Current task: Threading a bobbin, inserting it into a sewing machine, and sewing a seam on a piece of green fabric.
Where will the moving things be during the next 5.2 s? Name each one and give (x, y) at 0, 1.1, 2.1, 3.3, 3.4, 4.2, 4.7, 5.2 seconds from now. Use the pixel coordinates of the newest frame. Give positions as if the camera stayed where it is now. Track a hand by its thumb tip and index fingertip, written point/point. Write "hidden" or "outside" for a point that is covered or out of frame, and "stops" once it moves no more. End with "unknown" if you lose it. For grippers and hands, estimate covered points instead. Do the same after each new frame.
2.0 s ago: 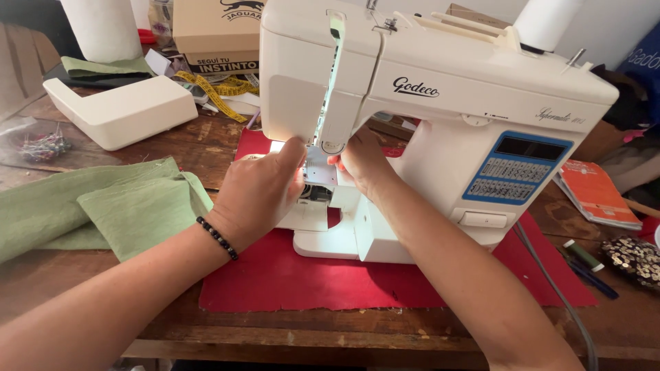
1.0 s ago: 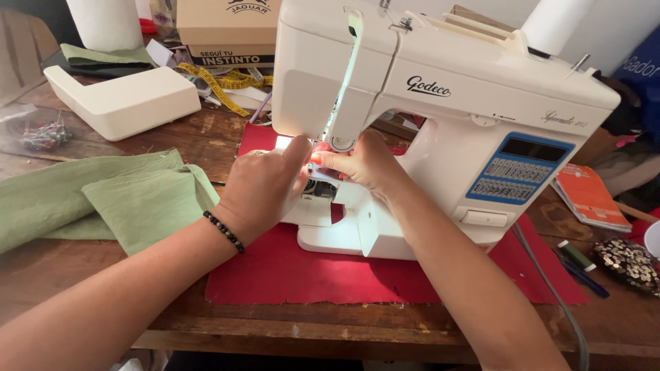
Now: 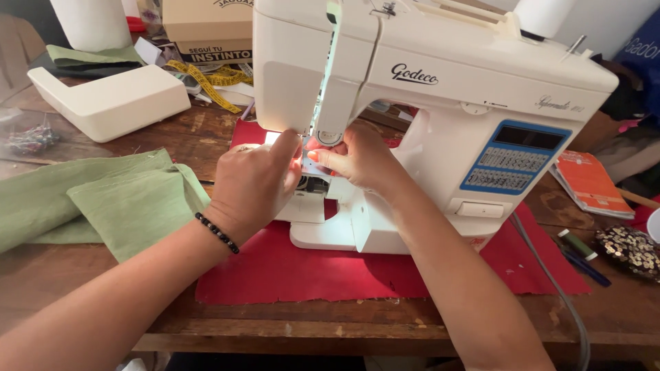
white sewing thread: hidden hidden hidden (312, 142) (317, 143) (312, 156) (309, 164) hidden
left hand: (290, 160)/(290, 156) (291, 157)/(289, 152) (287, 170)/(282, 152) (274, 168)/(267, 139) (272, 166)/(268, 137) (255, 177)/(251, 165) (253, 178)/(257, 169) (258, 157)/(265, 137)
right hand: (313, 156)/(315, 149) (307, 159)/(310, 151) (306, 155)/(307, 146) (346, 112)/(347, 102) (358, 110)/(358, 103) (353, 153)/(352, 145) (320, 170)/(322, 168) (355, 161)/(322, 149)

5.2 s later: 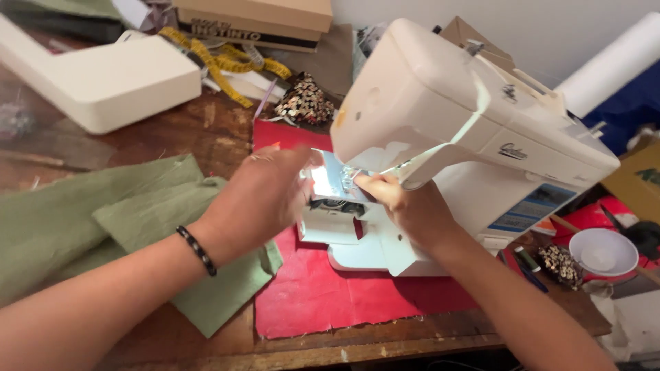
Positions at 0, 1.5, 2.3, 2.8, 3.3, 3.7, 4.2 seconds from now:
white sewing thread: hidden (326, 173) (351, 208) (364, 204) (383, 203) (363, 223) (375, 187)
left hand: (310, 188)/(317, 167) (303, 149)/(303, 132) (333, 223)/(334, 206) (353, 214)/(343, 198) (368, 217)/(361, 202) (340, 286)/(375, 281) (335, 255)/(350, 244)
right hand: (389, 191)/(359, 176) (615, 120)/(563, 125) (604, 165)/(592, 148) (588, 164)/(575, 141) (600, 179)/(586, 161) (531, 231)/(518, 224) (388, 195)/(393, 198)

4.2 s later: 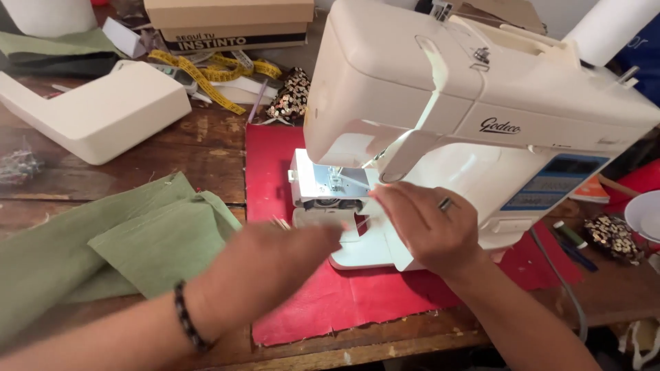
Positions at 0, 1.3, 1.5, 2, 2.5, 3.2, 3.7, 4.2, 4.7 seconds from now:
white hinged bobbin cover: (325, 221) (325, 221) (325, 221) (325, 221) (325, 221) (325, 221) (325, 221) (329, 221) (332, 208)
white sewing thread: (356, 183) (345, 201) (344, 197) (342, 189) (355, 200) (347, 195) (350, 183) hidden hidden
left hand: (323, 257)/(336, 246) (308, 213)/(308, 211) (322, 221)/(319, 217) (311, 207)/(308, 187) (330, 191)/(356, 184) (345, 229)/(361, 230) (334, 228)/(331, 204) (293, 225)/(300, 237) (278, 200)/(272, 209)
right hand: (371, 190)/(375, 193) (372, 212)/(369, 213) (347, 195)/(367, 216) (349, 195)/(362, 196) (365, 201)/(371, 198) (359, 218)/(350, 211) (373, 192)/(383, 200) (401, 157)/(404, 160) (424, 229)/(427, 183)

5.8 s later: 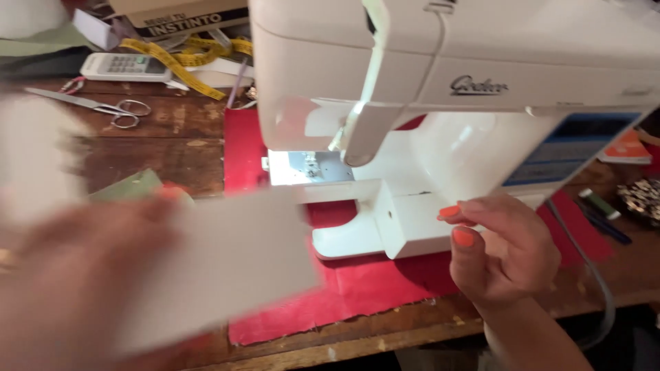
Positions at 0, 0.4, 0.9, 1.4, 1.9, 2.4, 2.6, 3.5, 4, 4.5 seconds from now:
white sewing machine extension table: (175, 258) (313, 218) (310, 215) (295, 218) stops
long green fabric piece: (129, 191) (129, 191) (129, 191) (129, 191) (27, 293) outside outside outside (78, 260) (100, 213)
left hand: (230, 341)/(204, 238) (323, 275)/(319, 207) (291, 283)/(256, 150) (206, 188)/(221, 178) (172, 222)/(184, 209) (97, 252)/(99, 241) (63, 284)/(135, 217) (189, 226)/(170, 249) (279, 168)/(238, 169) (283, 154)/(257, 160)
right hand: (459, 230)/(466, 211) (348, 263)/(356, 216) (358, 256)/(357, 207) (360, 268)/(359, 212) (226, 259)/(210, 232) (186, 303)/(209, 291) (184, 320)/(180, 304) (266, 364)/(254, 305) (292, 251)/(261, 258) (256, 229)/(254, 231)

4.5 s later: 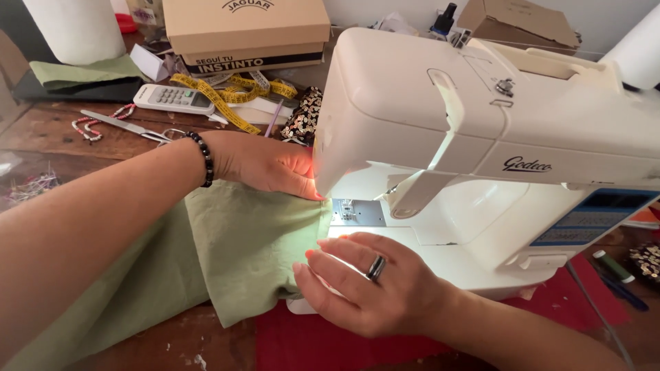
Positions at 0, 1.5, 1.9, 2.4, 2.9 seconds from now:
long green fabric piece: (196, 253) (205, 212) (205, 215) (193, 222) (187, 223)
left hand: (324, 197)/(299, 200) (355, 268)/(346, 247) (343, 275)/(336, 257) (347, 264)/(333, 264) (343, 257)/(322, 262)
right hand: (305, 271)/(303, 273) (363, 261)/(352, 255) (393, 251)/(377, 234) (381, 207)/(399, 221) (378, 199)/(388, 209)

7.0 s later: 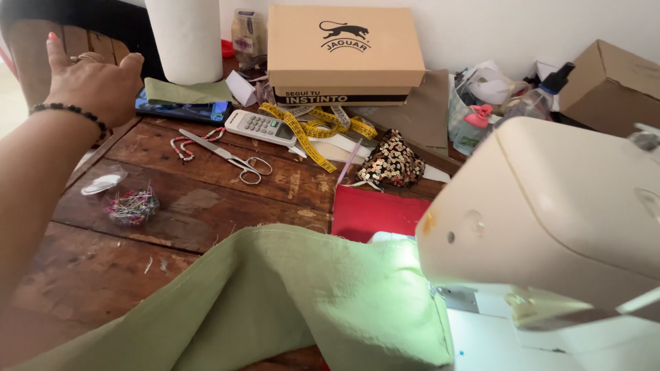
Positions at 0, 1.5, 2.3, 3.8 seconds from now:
left hand: (113, 84)/(128, 85) outside outside unknown
right hand: (652, 336)/(641, 310) outside outside outside

